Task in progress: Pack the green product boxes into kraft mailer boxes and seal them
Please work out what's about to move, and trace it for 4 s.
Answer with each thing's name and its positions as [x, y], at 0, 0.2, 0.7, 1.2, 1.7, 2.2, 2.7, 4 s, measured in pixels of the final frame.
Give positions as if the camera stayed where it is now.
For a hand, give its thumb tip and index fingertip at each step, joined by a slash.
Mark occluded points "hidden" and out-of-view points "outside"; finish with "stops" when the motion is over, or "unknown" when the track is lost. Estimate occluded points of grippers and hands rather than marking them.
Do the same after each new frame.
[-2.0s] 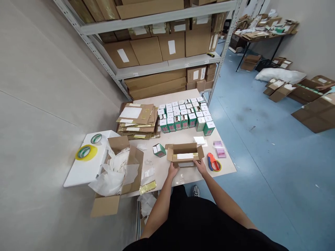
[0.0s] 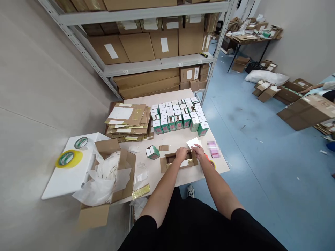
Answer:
kraft mailer box: [179, 160] [177, 161] [179, 159] [178, 161] [179, 161] [177, 170] [155, 181] [146, 187]
left hand: [187, 151]/[189, 152] [186, 152]/[187, 152] [173, 161]/[172, 158] [174, 169]/[172, 170] [174, 173]/[175, 175] [172, 183]/[174, 183] [155, 198]/[155, 198] [143, 204]/[144, 204]
right hand: [192, 147]/[195, 144] [194, 143]/[198, 143] [197, 144]/[197, 143] [190, 160]/[189, 157] [188, 161]/[186, 151] [183, 156]/[182, 157] [154, 164]/[151, 160] [114, 162]/[113, 164]

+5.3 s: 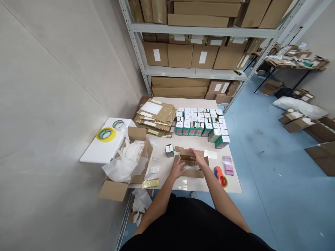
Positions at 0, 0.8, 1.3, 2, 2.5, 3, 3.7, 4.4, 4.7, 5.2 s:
kraft mailer box: [191, 163] [189, 163] [189, 163] [191, 163] [194, 162] [187, 173] [163, 173] [161, 172] [163, 170] [177, 163]
green product box: [170, 150] [163, 151] [164, 148] [192, 163] [195, 163] [188, 174] [158, 177] [158, 173] [160, 171] [176, 164]
large white packing sheet: [119, 169] [119, 169] [119, 169] [119, 169] [119, 169] [119, 169] [119, 169] [123, 158] [131, 154] [166, 148]
left hand: [184, 169]/[185, 163] [161, 152]/[158, 148] [156, 148]/[152, 141] [183, 160]/[179, 150] [189, 174]/[186, 170] [184, 182]/[184, 182] [161, 186]/[160, 186] [160, 183]/[159, 184] [161, 182]/[161, 181] [174, 173]/[173, 173]
right hand: [193, 149]/[188, 148] [165, 150]/[163, 150] [171, 148]/[176, 144] [205, 160]/[209, 154] [210, 168]/[208, 162] [197, 167]/[195, 162] [140, 174]/[133, 172] [127, 151]/[128, 153] [138, 145]/[138, 147] [180, 142]/[179, 142]

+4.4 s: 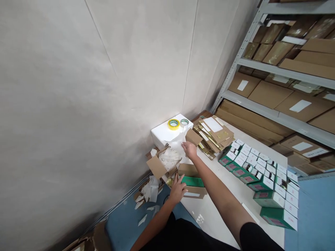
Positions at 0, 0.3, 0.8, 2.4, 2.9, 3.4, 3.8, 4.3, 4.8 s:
kraft mailer box: [192, 182] [194, 182] [209, 187] [216, 195] [216, 195] [217, 195] [216, 192] [216, 194] [215, 197]
green product box: [192, 181] [196, 182] [214, 189] [228, 194] [228, 194] [225, 192] [224, 189] [223, 191] hidden
large white packing sheet: [178, 147] [187, 149] [218, 166] [219, 196] [217, 193] [224, 197] [221, 194] [222, 195] hidden
left hand: [186, 191]/[185, 191] [188, 191]/[188, 191] [203, 195]/[203, 194] unknown
right hand: [183, 144]/[182, 146] [195, 146]/[193, 147] [234, 172]/[230, 171] [223, 201]/[220, 197] [213, 198]/[216, 193] [236, 209]/[244, 204] [223, 212]/[229, 204] [228, 210]/[232, 209] [225, 208]/[236, 212]

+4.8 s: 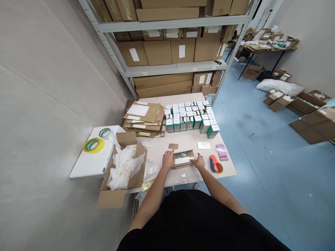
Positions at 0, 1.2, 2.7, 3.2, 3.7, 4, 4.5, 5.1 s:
orange and blue tape dispenser: [216, 165] [215, 162] [188, 155] [185, 155] [185, 155] [186, 154] [186, 154] [182, 155]
left hand: [173, 159]/[174, 149] [177, 168]/[177, 157] [179, 149]/[180, 145] [180, 148]/[181, 150] [180, 151]/[180, 152] [177, 149]/[178, 151] [171, 151]/[172, 152] [165, 155]/[167, 155]
right hand: [191, 159]/[198, 153] [212, 167]/[213, 164] [187, 161]/[186, 158] [186, 161]/[185, 158] [186, 159]/[186, 158] [187, 155]/[187, 154] [186, 154]/[190, 155] [181, 156]/[187, 155]

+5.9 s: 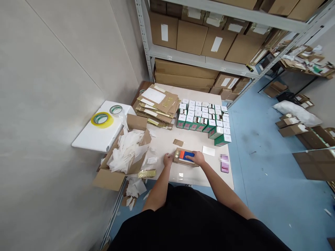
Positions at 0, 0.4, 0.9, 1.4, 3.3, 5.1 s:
orange and blue tape dispenser: [186, 155] [185, 154] [197, 157] [206, 158] [192, 151] [181, 150]
left hand: [173, 153]/[172, 153] [178, 151]/[178, 152] [179, 151]/[179, 153] [180, 152]/[177, 149] [183, 145]/[181, 144] [174, 145]/[174, 145]
right hand: [186, 156]/[190, 156] [184, 155]/[190, 154] [196, 158]/[202, 156] [206, 159]/[212, 158] [191, 150]/[198, 148] [180, 150]/[187, 150]

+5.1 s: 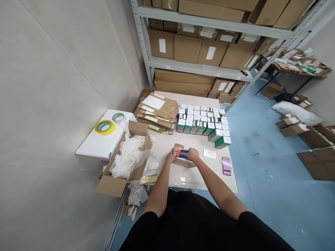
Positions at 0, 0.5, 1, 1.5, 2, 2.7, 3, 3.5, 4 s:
kraft mailer box: [184, 158] [194, 161] [194, 161] [194, 160] [186, 158] [185, 159] [187, 158] stops
orange and blue tape dispenser: [182, 153] [196, 158] [210, 163] [219, 166] [202, 160] [187, 154] [201, 156] [210, 158] [201, 164]
left hand: [175, 149]/[175, 149] [185, 154]/[186, 154] [184, 153]/[185, 155] [184, 153]/[184, 154] [174, 150]/[173, 150] [179, 148]/[179, 146] stops
right hand: [181, 154]/[188, 154] [195, 159]/[202, 158] [207, 163]/[215, 163] [218, 166]/[224, 168] [200, 159]/[207, 163] [185, 154]/[192, 151] [198, 156]/[205, 155] [209, 159]/[216, 159] [201, 162]/[205, 164]

